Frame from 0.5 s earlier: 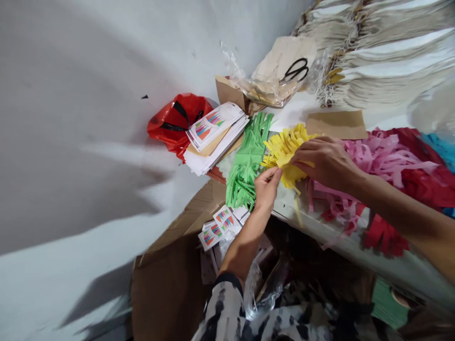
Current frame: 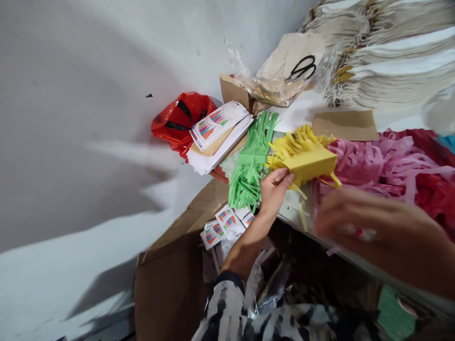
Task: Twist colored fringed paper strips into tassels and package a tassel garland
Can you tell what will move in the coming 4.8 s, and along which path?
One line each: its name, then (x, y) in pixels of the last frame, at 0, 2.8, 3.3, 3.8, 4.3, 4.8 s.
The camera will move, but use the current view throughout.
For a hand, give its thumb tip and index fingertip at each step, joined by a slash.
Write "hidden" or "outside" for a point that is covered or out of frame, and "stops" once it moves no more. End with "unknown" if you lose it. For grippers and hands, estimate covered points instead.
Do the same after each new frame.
folded stack of yellow fringed paper: (306, 159) (290, 151) stops
left hand: (298, 174)/(290, 172) outside unknown

